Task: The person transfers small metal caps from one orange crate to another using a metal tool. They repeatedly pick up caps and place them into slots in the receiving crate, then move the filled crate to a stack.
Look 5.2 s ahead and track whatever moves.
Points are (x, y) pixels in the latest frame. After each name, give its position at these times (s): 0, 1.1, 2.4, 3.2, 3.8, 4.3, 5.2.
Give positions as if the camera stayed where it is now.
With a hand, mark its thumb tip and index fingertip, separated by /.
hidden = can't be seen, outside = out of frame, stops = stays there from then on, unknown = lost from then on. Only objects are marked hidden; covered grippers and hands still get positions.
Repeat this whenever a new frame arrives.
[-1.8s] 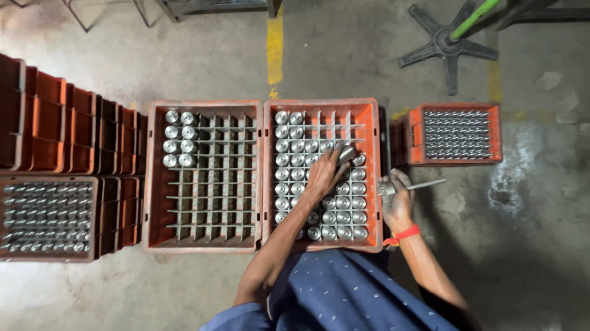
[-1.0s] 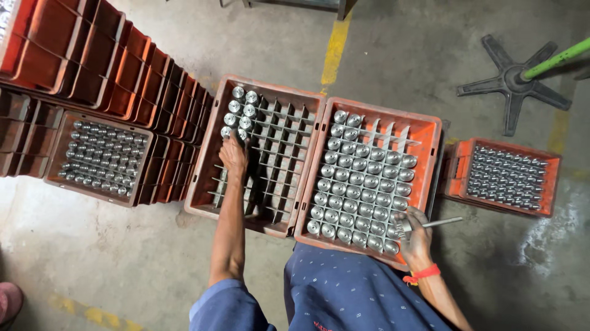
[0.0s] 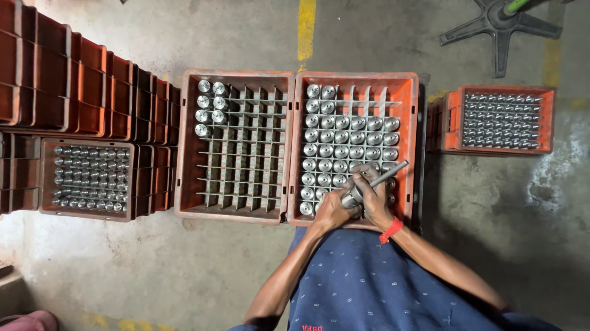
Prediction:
metal tool with rod handle: (376, 181) (412, 186) (380, 179) (410, 185) (409, 196) (381, 173) (406, 178)
small shiny metal cap: (350, 199) (343, 109) stops
small shiny metal cap: (201, 131) (202, 130) (357, 199) (360, 110) stops
small shiny metal cap: (218, 116) (218, 116) (218, 116) (218, 116) (208, 130) (352, 198) (343, 96)
left hand: (358, 210)/(352, 198) (227, 124)/(209, 115) (365, 215)/(362, 200) (303, 131)/(304, 114) (220, 131)/(203, 127) (357, 212)/(354, 206) (331, 113)/(344, 87)
right hand: (354, 175)/(353, 171) (395, 178)/(393, 172) (359, 177)/(356, 172) (392, 178)/(392, 171) (391, 190)/(389, 184) (361, 171)/(360, 166) (388, 171)/(388, 165)

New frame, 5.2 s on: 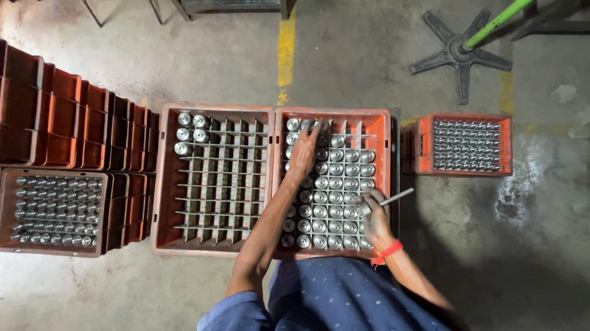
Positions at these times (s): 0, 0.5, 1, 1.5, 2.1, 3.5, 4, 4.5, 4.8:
metal tool with rod handle: (382, 203) (386, 211) (379, 218) (357, 202) (363, 206) (377, 210) (361, 212) (357, 220) (384, 204)
small shiny metal cap: (182, 148) (180, 149) (174, 177) (330, 226) (340, 223) (337, 128) stops
small shiny metal cap: (199, 135) (199, 135) (199, 135) (199, 135) (199, 135) (199, 133) (257, 188) (331, 236) (326, 217)
left hand: (310, 141)/(321, 118) (191, 142)/(168, 133) (187, 179)/(179, 172) (336, 237)/(333, 222) (344, 237)/(339, 223) (213, 134)/(193, 124) (279, 186)/(275, 188) (335, 243)/(329, 227) (336, 224)/(324, 206)
right hand: (365, 196)/(365, 190) (368, 206)/(367, 201) (362, 214)/(360, 209) (336, 200)/(336, 196) (342, 202)/(339, 199) (363, 203)/(353, 211) (347, 208)/(339, 209) (337, 212)/(328, 224) (370, 193)/(363, 199)

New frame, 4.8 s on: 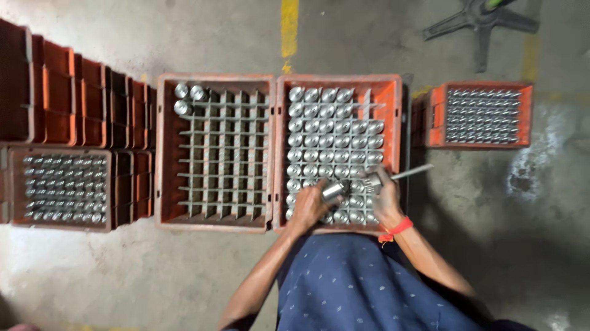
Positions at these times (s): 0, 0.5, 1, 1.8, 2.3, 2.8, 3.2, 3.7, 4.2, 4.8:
metal tool with rod handle: (394, 177) (407, 183) (410, 194) (373, 179) (385, 186) (410, 190) (408, 190) (401, 195) (372, 175) (397, 176)
small shiny metal cap: (333, 191) (361, 114) stops
small shiny metal cap: (181, 108) (181, 108) (186, 110) (330, 201) (340, 208) (360, 105) (358, 98) stops
small shiny metal cap: (196, 92) (196, 92) (196, 92) (196, 92) (196, 92) (196, 92) (196, 92) (198, 97) (326, 192) (339, 190)
left hand: (343, 198)/(331, 181) (351, 127)/(357, 114) (198, 117)/(172, 104) (341, 206)/(332, 190) (352, 221)/(343, 201) (356, 119)/(358, 104) (231, 109)/(214, 101) (211, 99)/(190, 93) (338, 199)/(331, 186) (352, 202)/(342, 183)
right hand: (379, 166)/(371, 172) (394, 172)/(384, 179) (396, 185)/(387, 190) (355, 173)/(345, 183) (370, 179)/(363, 185) (397, 179)/(389, 184) (394, 180)/(387, 182) (388, 184)/(378, 189) (355, 170)/(344, 179) (381, 166)/(373, 171)

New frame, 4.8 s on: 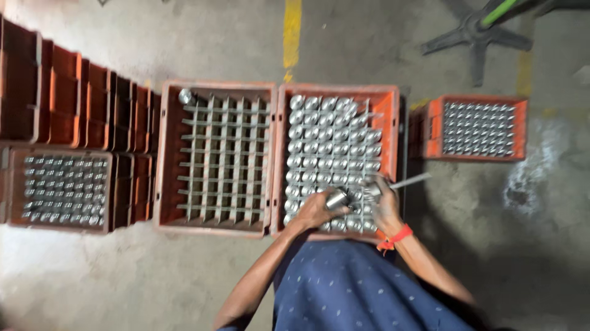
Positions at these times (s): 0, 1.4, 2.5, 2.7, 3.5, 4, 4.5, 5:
metal tool with rod handle: (395, 186) (407, 201) (365, 205) (373, 196) (423, 214) (393, 241) (365, 260) (320, 230)
small shiny metal cap: (336, 199) (378, 121) (378, 121) (378, 121) (378, 121) (378, 121) (378, 121) hidden
small shiny metal cap: (185, 96) (190, 100) (339, 221) (343, 219) (373, 104) (377, 103) (381, 105) hidden
orange slotted crate with caps: (336, 161) (336, 161) (336, 161) (336, 161) (336, 161) (336, 161) (336, 161) (323, 152)
left hand: (349, 210)/(340, 191) (204, 110)/(178, 94) (345, 235)/(341, 221) (353, 235)/(348, 222) (328, 164)/(324, 156) (353, 94)/(363, 91) (316, 241)/(308, 220) (281, 224)/(286, 214)
right hand: (379, 176)/(371, 180) (392, 192)/(385, 195) (346, 198)/(338, 211) (358, 191)/(351, 198) (413, 200)/(400, 200) (383, 230)/(369, 232) (356, 249)/(344, 261) (311, 215)/(305, 217)

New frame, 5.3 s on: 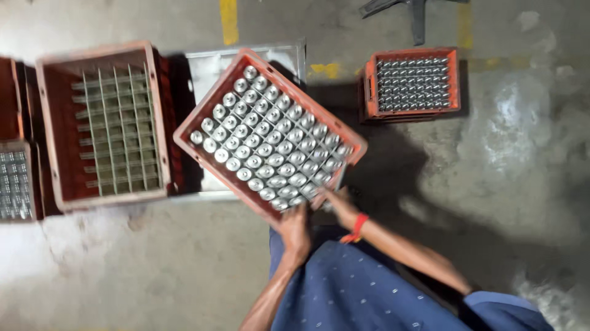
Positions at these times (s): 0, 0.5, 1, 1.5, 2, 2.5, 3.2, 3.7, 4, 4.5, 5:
metal tool with rod handle: (336, 187) (351, 127) (354, 183) (394, 160) (432, 138) (466, 117) (423, 144) (347, 172) (267, 169) (181, 133) (334, 136)
orange slotted crate with caps: (270, 140) (287, 162) (279, 198) (394, 178) (424, 127) (420, 96) (412, 91) stops
brownish-orange slotted crate: (106, 126) (106, 126) (106, 126) (106, 126) (106, 126) (106, 126) (106, 126) (106, 126) (106, 126) (87, 157) (258, 129)
left hand: (304, 214)/(305, 201) (220, 180)/(211, 190) (217, 240)/(216, 242) (340, 229)/(331, 226) (371, 149)/(362, 157) (369, 108)/(357, 114) (382, 258)/(377, 266) (316, 278)/(321, 283) (294, 236)/(284, 237) (210, 285)/(216, 286) (227, 228)/(234, 228)
right hand: (318, 187)/(319, 177) (343, 141)/(360, 138) (350, 193)/(358, 185) (440, 183)/(441, 178) (456, 148)/(458, 146) (445, 117)/(459, 119) (422, 160)/(428, 155) (327, 181)/(332, 188) (237, 173)/(249, 188) (156, 139)/(177, 145) (315, 144)/(319, 140)

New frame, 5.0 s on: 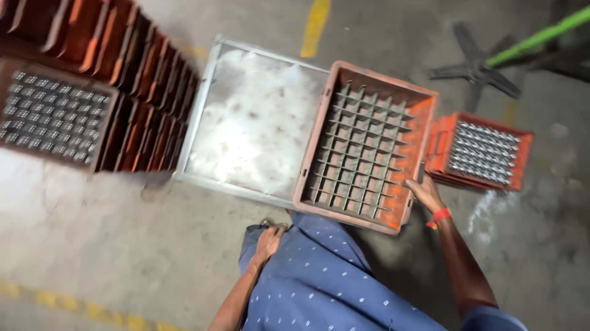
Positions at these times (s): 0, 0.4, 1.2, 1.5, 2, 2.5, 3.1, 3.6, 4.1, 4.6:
metal tool with rod handle: (421, 175) (425, 181) (191, 186) (157, 170) (136, 136) (144, 184) (147, 211) (156, 224) (214, 229) (281, 233)
brownish-orange slotted crate: (366, 147) (371, 148) (316, 181) stops
brown slotted crate with caps: (53, 115) (53, 115) (53, 115) (53, 115) (68, 118) (88, 144) (108, 166) (102, 181) (196, 192) (269, 149)
left hand: (287, 222)/(287, 224) (243, 225)/(243, 228) (149, 298)/(160, 301) (108, 273)/(117, 278) (74, 277)/(79, 281) (56, 155)/(60, 153) (93, 123)/(85, 125) (69, 135)/(76, 131) (158, 141)/(157, 139) (296, 88)/(282, 79)
right hand: (402, 176)/(402, 172) (405, 176)/(408, 177) (197, 194)/(195, 190) (136, 162)/(144, 180) (112, 136)/(141, 136) (123, 177)/(142, 182) (131, 200)/(145, 205) (141, 217)/(155, 219) (255, 240)/(267, 242) (277, 219)/(270, 218)

